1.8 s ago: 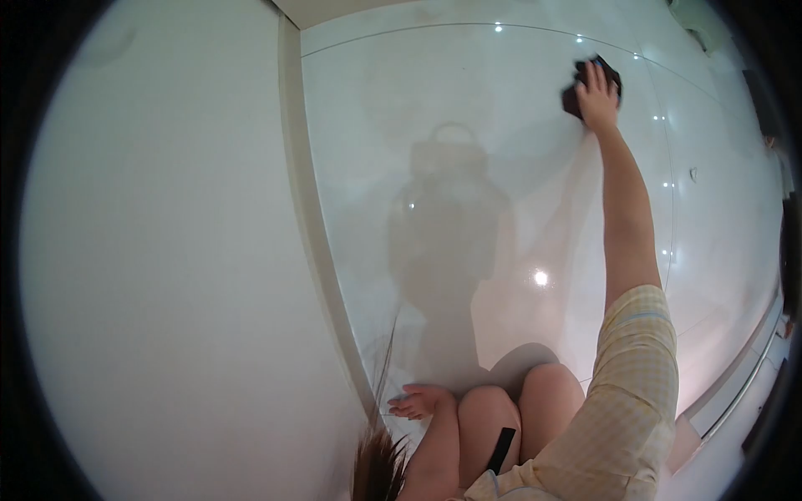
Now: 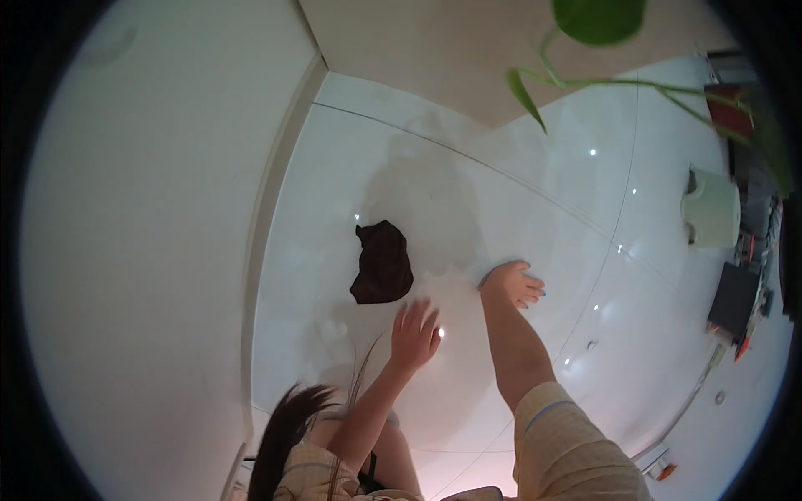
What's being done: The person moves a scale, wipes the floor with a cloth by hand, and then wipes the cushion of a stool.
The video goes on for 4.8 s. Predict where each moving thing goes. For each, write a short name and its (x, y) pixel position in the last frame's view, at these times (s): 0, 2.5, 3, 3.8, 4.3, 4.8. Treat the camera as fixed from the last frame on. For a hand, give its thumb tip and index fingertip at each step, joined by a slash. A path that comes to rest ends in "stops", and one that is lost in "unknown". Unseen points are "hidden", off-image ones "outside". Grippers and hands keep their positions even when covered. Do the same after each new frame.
dark brown cloth: (382, 264) (322, 194) (378, 283) (408, 230) (410, 228) (410, 239)
left hand: (435, 328)/(435, 311) (383, 251)/(368, 252) (397, 276)/(387, 259) (460, 239)/(440, 203) (466, 245)/(440, 202) (468, 255)/(438, 213)

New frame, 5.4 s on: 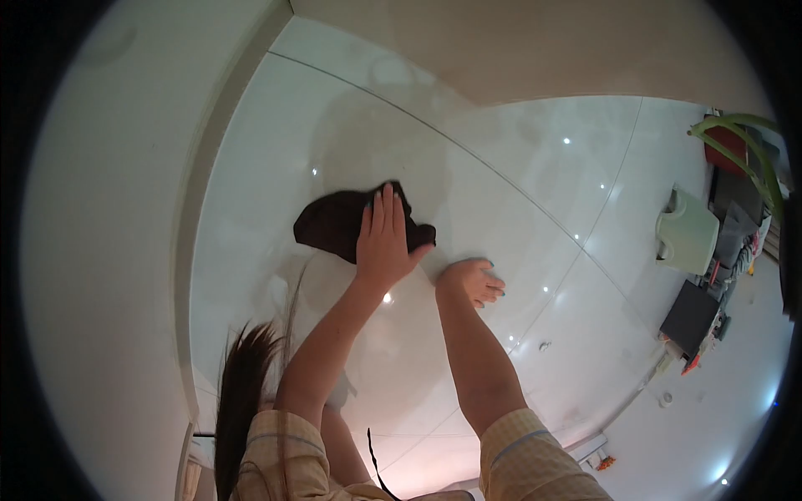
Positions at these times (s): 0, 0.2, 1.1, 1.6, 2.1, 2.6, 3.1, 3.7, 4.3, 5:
dark brown cloth: (361, 224) (361, 219) (265, 208) (358, 223) (283, 177) (285, 155) (240, 258) (400, 272) (262, 285) (269, 283)
left hand: (429, 244)/(396, 196) (427, 243)/(396, 194) (315, 194)/(268, 166) (394, 250)/(395, 204) (323, 205)/(326, 150) (334, 179)/(322, 131) (267, 270)/(253, 233) (425, 291)/(433, 264) (294, 291)/(279, 261) (292, 284)/(262, 261)

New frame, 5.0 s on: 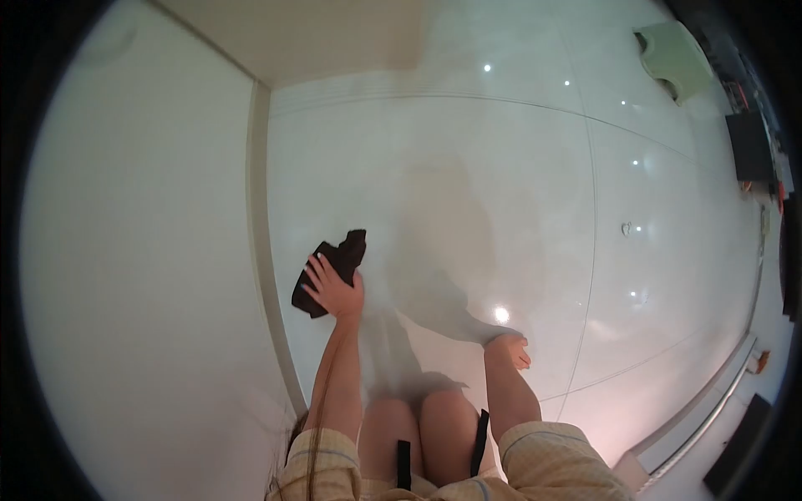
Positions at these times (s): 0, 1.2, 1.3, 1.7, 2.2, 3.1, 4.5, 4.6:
dark brown cloth: (328, 273) (534, 180) (442, 120) (291, 240) (299, 195) (570, 244) (471, 237) (519, 264)
left hand: (350, 268)/(315, 254) (450, 124)/(486, 132) (328, 94)/(379, 83) (323, 256)/(314, 232) (309, 179)/(278, 161) (588, 277)/(604, 257) (485, 250)/(491, 210) (529, 283)/(543, 243)
right hand: (526, 330)/(536, 343) (496, 356)/(509, 372) (502, 353)/(515, 369) (504, 353)/(519, 369) (503, 360)/(518, 377) unknown

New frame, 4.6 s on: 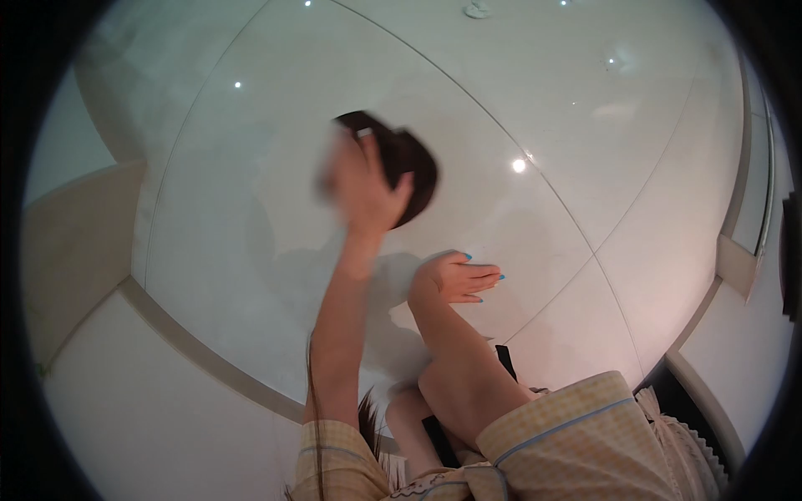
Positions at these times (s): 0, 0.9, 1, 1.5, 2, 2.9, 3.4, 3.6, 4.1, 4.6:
dark brown cloth: (385, 168) (513, 172) (513, 172) (514, 174) (471, 254) (647, 138) (523, 304) (552, 247) (660, 78) (705, 49)
left hand: (406, 176)/(374, 136) (375, 308)/(337, 317) (375, 308)/(335, 318) unknown

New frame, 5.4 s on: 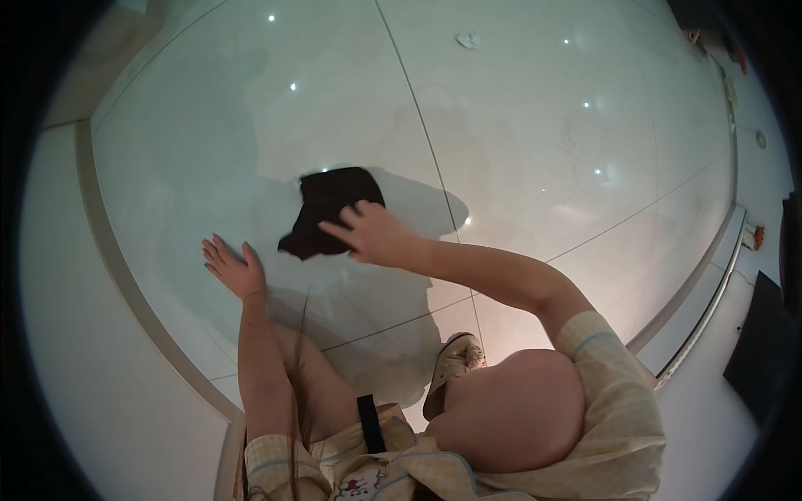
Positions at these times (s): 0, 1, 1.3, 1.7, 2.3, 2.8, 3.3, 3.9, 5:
dark brown cloth: (333, 213) (583, 111) (330, 21) (257, 122) (541, 59) (330, 130) (577, 115) (451, 322) (540, 302)
right hand: (351, 251)/(329, 223) (592, 110)/(609, 80) (339, 29)/outside (264, 149)/(241, 131) (544, 58)/(553, 41) (337, 165)/(315, 149) (575, 141)/(577, 123) (456, 342)/(447, 336) (542, 319)/(546, 311)

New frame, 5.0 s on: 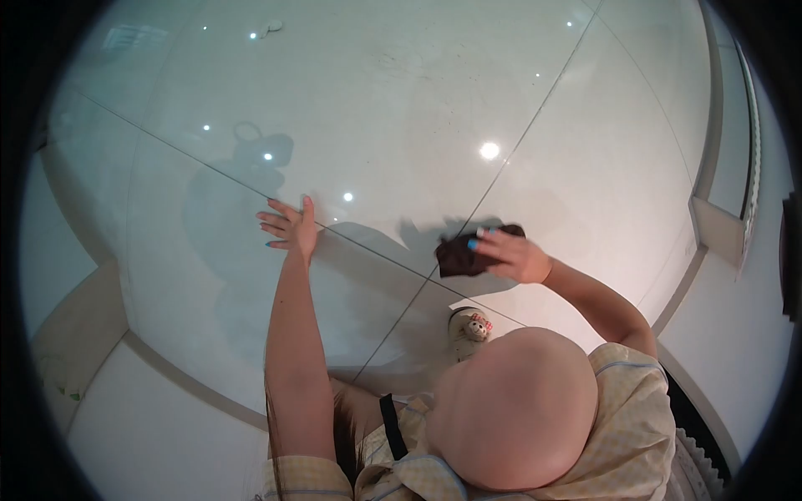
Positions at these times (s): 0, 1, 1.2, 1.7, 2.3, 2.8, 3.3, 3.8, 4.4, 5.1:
dark brown cloth: (476, 252) (398, 6) outside (469, 4) (410, 279) (374, 56) (515, 205) (487, 111) (588, 272) (559, 87)
right hand: (492, 267)/(490, 257) (413, 11)/outside outside outside (413, 299)/(393, 300) (383, 78)/(366, 43) (517, 227)/(518, 199) (487, 130)/(494, 96) (585, 267)/(594, 271) (578, 92)/(594, 82)

